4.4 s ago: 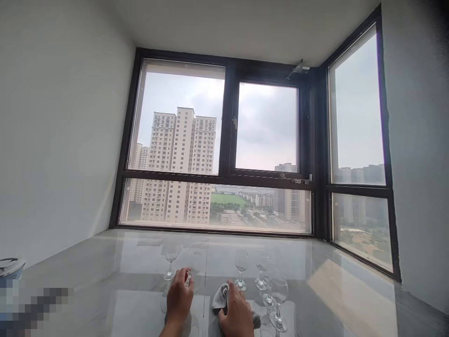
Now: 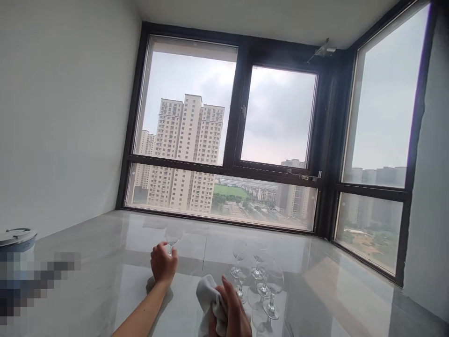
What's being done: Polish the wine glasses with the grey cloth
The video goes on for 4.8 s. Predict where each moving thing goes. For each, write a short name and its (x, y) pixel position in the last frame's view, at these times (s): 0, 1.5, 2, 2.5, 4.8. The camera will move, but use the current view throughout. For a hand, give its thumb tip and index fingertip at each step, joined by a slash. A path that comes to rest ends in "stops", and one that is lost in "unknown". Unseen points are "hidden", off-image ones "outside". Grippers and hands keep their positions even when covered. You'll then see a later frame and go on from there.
grey cloth: (210, 301) hidden hidden (207, 298) (226, 304)
clear wine glass: (171, 240) (178, 243) (180, 243) (182, 243) (222, 300)
left hand: (172, 247)/(169, 242) (177, 252)/(180, 253) unknown

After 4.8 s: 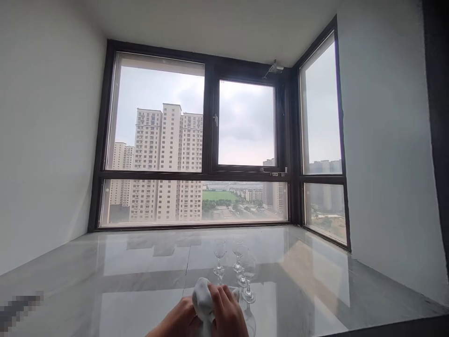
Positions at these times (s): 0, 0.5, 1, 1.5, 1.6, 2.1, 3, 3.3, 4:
grey cloth: (203, 300) (270, 275) (281, 302) (279, 305) (279, 305) stops
clear wine glass: (220, 269) (220, 269) (220, 269) (220, 269) (220, 269) (221, 270) (157, 252) stops
clear wine glass: (201, 298) (221, 297) (218, 292) (223, 288) (222, 287) (221, 286) (152, 260) (150, 261) (147, 261)
left hand: (209, 316)/(210, 321) (228, 313)/(221, 309) (226, 303)/(219, 302) (229, 298)/(225, 296) (228, 301)/(226, 292) (225, 305)/(228, 289) (154, 273)/(155, 267) (151, 274)/(151, 274) (150, 271)/(146, 277)
right hand: (216, 310)/(204, 286) (277, 276)/(285, 267) (289, 297)/(293, 290) (288, 306)/(287, 290) (288, 306)/(287, 290) (288, 307)/(286, 292) (288, 309)/(286, 293) stops

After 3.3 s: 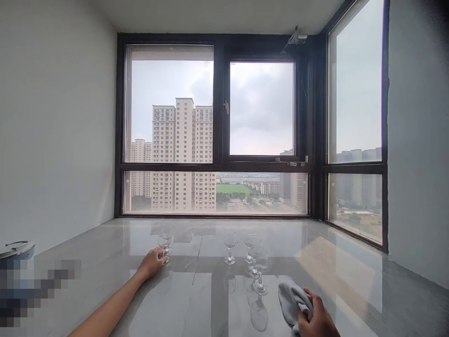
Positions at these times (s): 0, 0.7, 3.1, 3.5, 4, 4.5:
clear wine glass: (260, 268) (260, 268) (260, 268) (260, 269) (205, 255) (188, 238)
left hand: (165, 257)/(166, 257) (165, 254)/(162, 259) (176, 312)/(178, 287) (272, 320)/(266, 289) (209, 299)/(211, 276) (190, 261)/(192, 253)

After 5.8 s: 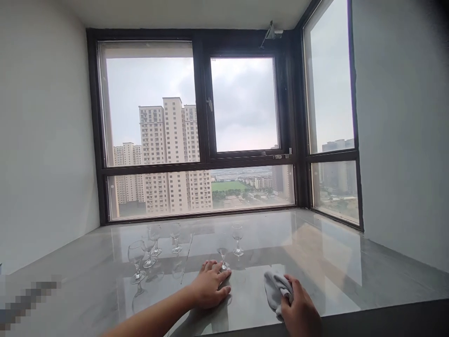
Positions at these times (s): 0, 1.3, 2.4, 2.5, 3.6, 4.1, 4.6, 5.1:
grey cloth: (276, 291) (275, 289) (274, 287) (274, 287) (254, 265) (247, 268) (242, 273) (248, 282)
clear wine glass: (238, 239) (238, 239) (196, 260) (204, 262) (244, 274) (238, 260) (227, 253) (218, 248)
clear wine glass: (223, 251) (168, 245) stops
left hand: (229, 288)/(230, 271) (240, 270)/(236, 252) (191, 275)/(193, 280) (197, 273)/(198, 279) (233, 274)/(238, 277) (235, 269)/(235, 278) unknown
right hand: (285, 290)/(282, 277) (284, 290)/(281, 276) (283, 287)/(282, 276) (283, 288)/(282, 275) (262, 277)/(260, 253) (247, 267)/(257, 255) (241, 266)/(253, 255) (248, 277)/(252, 263)

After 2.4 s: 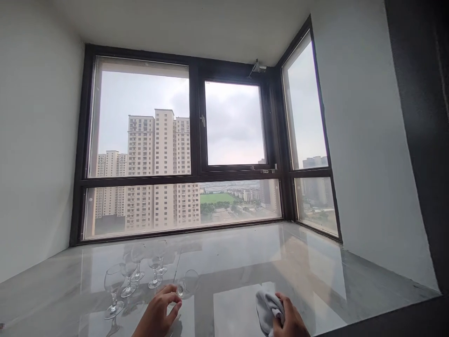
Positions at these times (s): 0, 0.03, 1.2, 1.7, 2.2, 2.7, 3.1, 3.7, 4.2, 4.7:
grey cloth: (268, 310) (268, 310) (248, 285) (241, 289) (236, 295) (241, 306) stops
clear wine glass: (186, 284) (195, 285) (237, 296) (231, 280) (219, 273) (209, 267) (212, 261) (211, 256) stops
clear wine glass: (155, 267) (155, 267) (155, 267) (155, 267) (155, 267) (155, 267) (155, 267) (155, 267) (159, 264) (165, 256)
left hand: (180, 302)/(182, 308) (187, 299)/(188, 306) (226, 297)/(231, 300) (228, 291)/(228, 302) unknown
right hand: (277, 309)/(275, 296) (278, 310)/(275, 296) (256, 299)/(253, 271) (241, 288)/(250, 274) (235, 288)/(246, 274) (241, 299)/(246, 284) (244, 304)/(246, 285) stops

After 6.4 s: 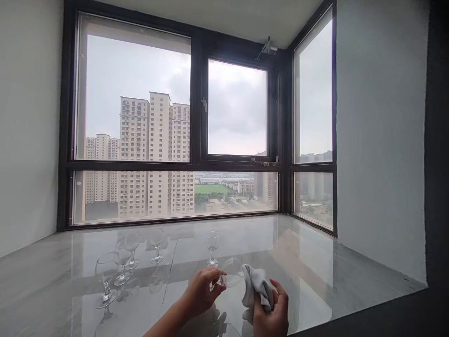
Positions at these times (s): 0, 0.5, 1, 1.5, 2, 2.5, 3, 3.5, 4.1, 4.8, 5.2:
grey cloth: (256, 287) (241, 295) (242, 293) (242, 294) (243, 297) (243, 296) (245, 298) (245, 295) (244, 296) (251, 302) (255, 301)
clear wine glass: (232, 277) (224, 276) (217, 265) (217, 264) (212, 260) stops
clear wine glass: (157, 243) (157, 243) (157, 243) (157, 243) (157, 243) (157, 243) (157, 244) (162, 242) (200, 238) (233, 282) (236, 299)
left hand: (221, 287)/(227, 280) (225, 284)/(224, 286) (214, 276)/(213, 275) (216, 279)/(215, 267) (205, 268)/(207, 268) (211, 285)/(216, 279) (163, 253)/(164, 249) (169, 254)/(168, 251) (195, 251)/(197, 245) (222, 291)/(221, 290) (225, 306)/(222, 303)
right hand: (258, 285)/(269, 281) (246, 293)/(252, 277) (247, 292)/(254, 278) (247, 291)/(254, 277) (247, 291)/(255, 277) (247, 291)/(255, 277) (247, 291)/(257, 279) (249, 291)/(257, 280) (248, 293)/(255, 281) (250, 298)/(260, 288) (255, 291)/(270, 284)

